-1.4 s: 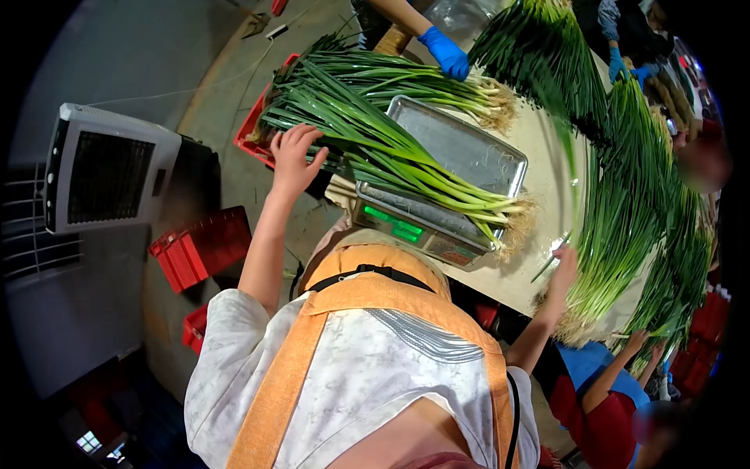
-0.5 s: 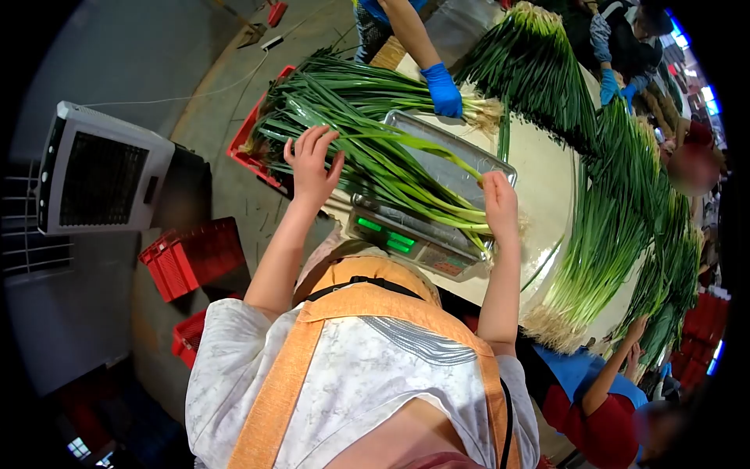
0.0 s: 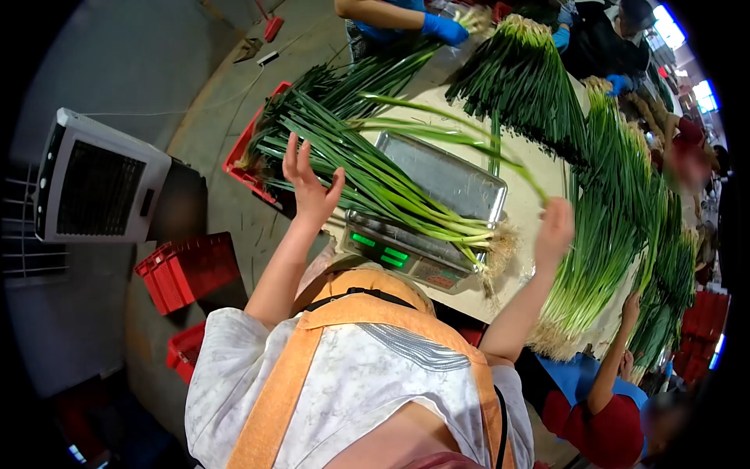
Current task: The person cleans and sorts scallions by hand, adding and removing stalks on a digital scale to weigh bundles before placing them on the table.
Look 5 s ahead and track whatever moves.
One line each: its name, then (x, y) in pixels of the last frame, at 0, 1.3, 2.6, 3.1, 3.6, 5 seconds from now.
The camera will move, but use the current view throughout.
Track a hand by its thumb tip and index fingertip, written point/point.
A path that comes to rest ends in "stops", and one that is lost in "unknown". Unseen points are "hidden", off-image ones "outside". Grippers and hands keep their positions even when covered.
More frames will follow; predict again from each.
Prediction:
bunch of scallions: (377, 185) (383, 183) (386, 188) (389, 190) (387, 191) (395, 197)
scallion with bent pale leaves: (492, 141) (424, 190) (463, 185) (465, 183) (440, 185) (496, 182)
left hand: (339, 167)/(310, 142) (409, 203)/(417, 195) (396, 230)/(403, 220) (406, 208)/(414, 196) (406, 218)/(412, 212) (398, 206)/(408, 203)
right hand: (551, 203)/(545, 204) (455, 229)/(463, 226) (484, 227)/(485, 221) (477, 236)/(479, 231) (447, 236)/(459, 224) (493, 219)/(491, 220)

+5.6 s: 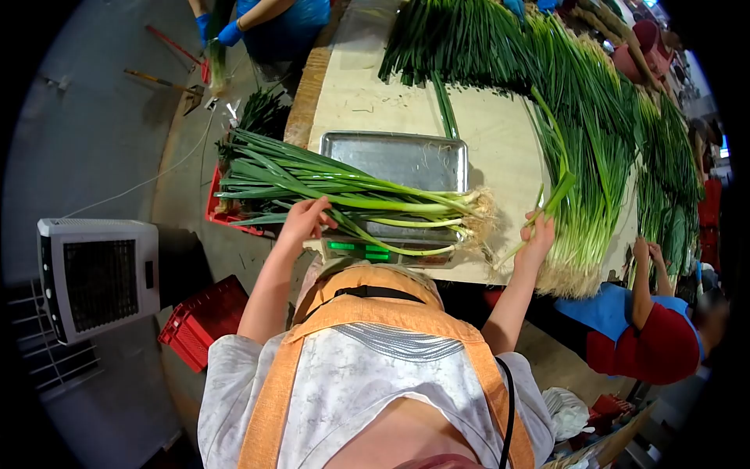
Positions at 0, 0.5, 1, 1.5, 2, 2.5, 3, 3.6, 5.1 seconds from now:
scallion with bent pale leaves: (562, 188) (560, 193) (564, 264) (548, 304) (547, 279) (540, 329) (443, 462) (467, 444) (457, 323)
left hand: (325, 198)/(329, 206) (307, 201)/(310, 198) (342, 203)/(347, 192) (383, 250)/(393, 243) (397, 228)/(413, 198) (431, 277)/(452, 257) (415, 346)/(434, 347) (435, 380)/(451, 380) (337, 330)/(348, 322)
right hand: (542, 212)/(537, 211) (540, 219)/(535, 219) (543, 283)/(537, 283) (524, 334)/(531, 328) (541, 315)/(545, 309) (518, 371)/(523, 366) outside (465, 468)/(470, 463) (447, 377)/(452, 372)

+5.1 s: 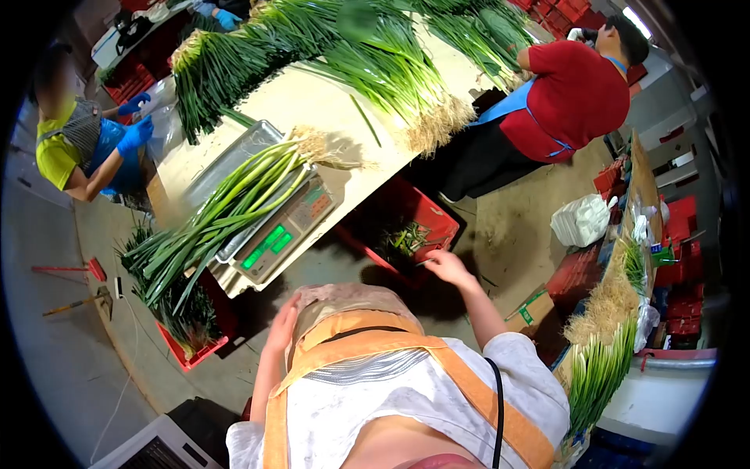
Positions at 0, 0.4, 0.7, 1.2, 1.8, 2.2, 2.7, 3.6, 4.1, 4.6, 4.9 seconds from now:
long scallion: hidden hidden hidden hidden (397, 71) (324, 59) (253, 161) hidden hidden hidden hidden
thick leafy scallion: hidden hidden hidden hidden hidden hidden hidden hidden (413, 67) (393, 63) (361, 70)
left hand: (294, 308)/(301, 300) (265, 380)/(257, 377) (275, 350)/(273, 350) (301, 356)/(299, 357) (308, 362)/(306, 366) (271, 323)/(266, 325) (297, 345)/(294, 346) (290, 312)/(287, 315) (294, 310)/(293, 312) (276, 305)/(275, 306) (263, 216)/(261, 215)
right hand: (427, 265)/(428, 258) (397, 274)/(403, 258) (371, 205)/(373, 195) (395, 114)/(400, 102) (402, 91)/(407, 87) (331, 74)/(327, 74) (277, 144)/(270, 143) (408, 80)/(407, 81) (420, 81)/(430, 78) (398, 90)/(394, 93) (376, 106)/(372, 108)

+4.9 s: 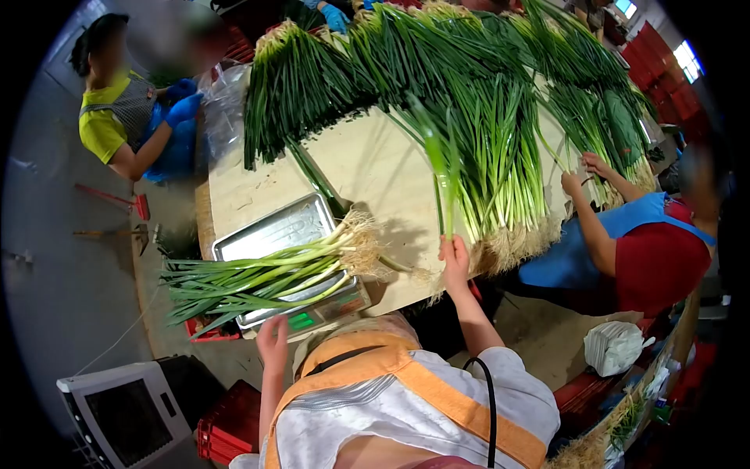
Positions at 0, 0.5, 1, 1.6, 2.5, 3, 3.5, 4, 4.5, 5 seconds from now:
thick leafy scallion: (448, 182) (339, 218) (318, 242) (318, 252) (315, 259) (303, 221) (392, 186) stops
long green scallion leaf: hidden hidden (315, 217) (325, 230) (388, 218) hidden hidden hidden hidden hidden
curved leafy scallion: hidden hidden hidden hidden hidden hidden (499, 187) (487, 177) (419, 187) (419, 187)
pair of scallions: hidden hidden hidden hidden hidden hidden hidden (495, 175) (465, 206) (427, 219)
left hand: (283, 322)/(282, 319) (320, 244)/(322, 232) (324, 257)/(328, 248) (323, 266)/(327, 258) (313, 270)/(319, 268) (308, 234)/(313, 225) (306, 241)/(306, 228) (239, 305)/(238, 301) (240, 305)/(239, 302) (313, 291)/(319, 286)
right hand: (447, 241)/(441, 239) (364, 299)/(367, 294) (337, 283)/(348, 276) (348, 280)/(349, 284) (395, 282)/(402, 286) (469, 330)/(480, 316) (491, 230)/(502, 218) (485, 210)/(497, 200) (458, 237)/(458, 234) (427, 248)/(416, 241)

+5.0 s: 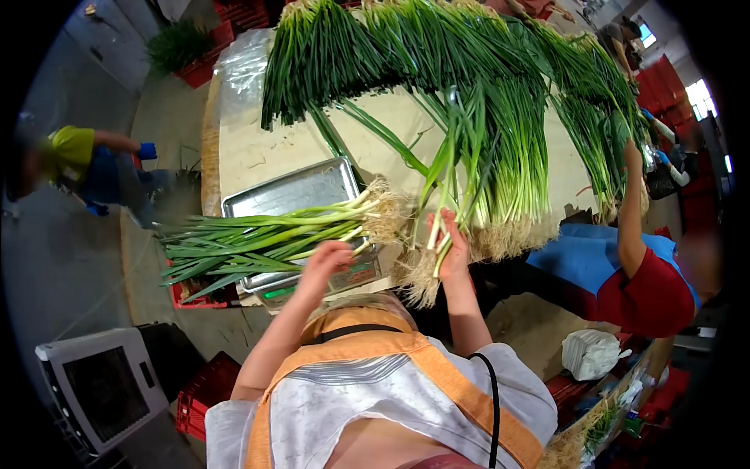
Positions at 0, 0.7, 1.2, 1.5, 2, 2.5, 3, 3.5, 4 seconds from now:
pair of scallions: (457, 193) (412, 162) (415, 182) (437, 185) (447, 190) (446, 192) (448, 188) (433, 182) (435, 186)
thin dark-leaved scallion: (471, 188) (484, 199) (477, 189) stops
left hand: (343, 251)/(348, 247) (404, 225)/(407, 225) (416, 261)/(416, 260) (418, 276)/(415, 265) (418, 271)/(418, 262) (416, 280)/(419, 270) (407, 270)/(408, 261) (395, 255)/(396, 258) (415, 260)/(418, 265)
right hand: (455, 221)/(444, 214) (459, 224)/(468, 213) (435, 226)/(426, 223) (435, 218)/(432, 214) (443, 220)/(440, 214) (446, 219)/(441, 220) (449, 213)/(451, 226) (483, 234)/(476, 242) (447, 242)/(444, 241)

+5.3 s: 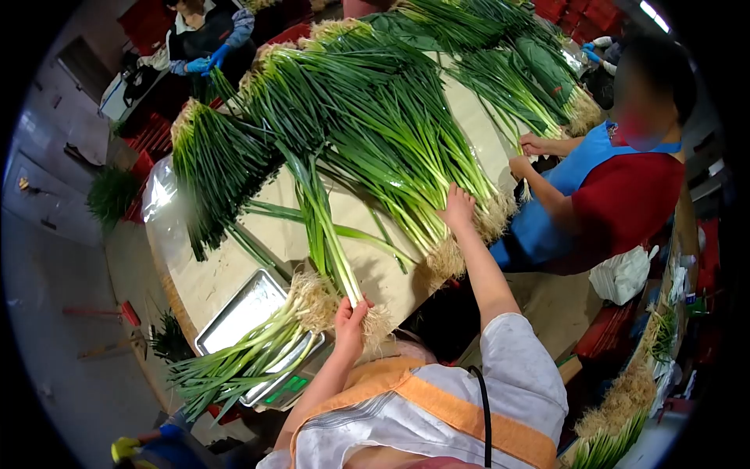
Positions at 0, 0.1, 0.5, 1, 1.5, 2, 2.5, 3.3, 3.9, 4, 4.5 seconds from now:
pair of scallions: (325, 225) (333, 221) (345, 218) (328, 219) (336, 225) (321, 222) (356, 231) stops
leafy scallion: (439, 170) (439, 170) (439, 188) (399, 204) (413, 198) (389, 222) stops
slender scallion: hidden hidden hidden hidden hidden (447, 173) (438, 221) (411, 233) (295, 233) (301, 241) (267, 335)
narrow dark scallion leaf: hidden hidden hidden hidden hidden hidden hidden (427, 193) (456, 247) (464, 259) hidden
left hand: (364, 303)/(364, 295) (369, 301)/(369, 295) (363, 297)/(363, 295) (359, 289)/(361, 282) (357, 292)/(364, 288) (344, 291)/(353, 296) (379, 292)/(372, 279) (398, 293)/(406, 298) (307, 276)/(319, 279) (319, 281)/(330, 285) (344, 298)/(330, 284)
right hand: (441, 211)/(455, 184) (442, 212)/(453, 189) (446, 215)/(451, 215) (427, 244)/(430, 237) (420, 235)/(420, 219) (457, 185)/(456, 188) (433, 242)/(425, 241) (403, 235)/(411, 251) (463, 302)/(477, 295) (468, 292)/(478, 275) (439, 210)/(444, 201)

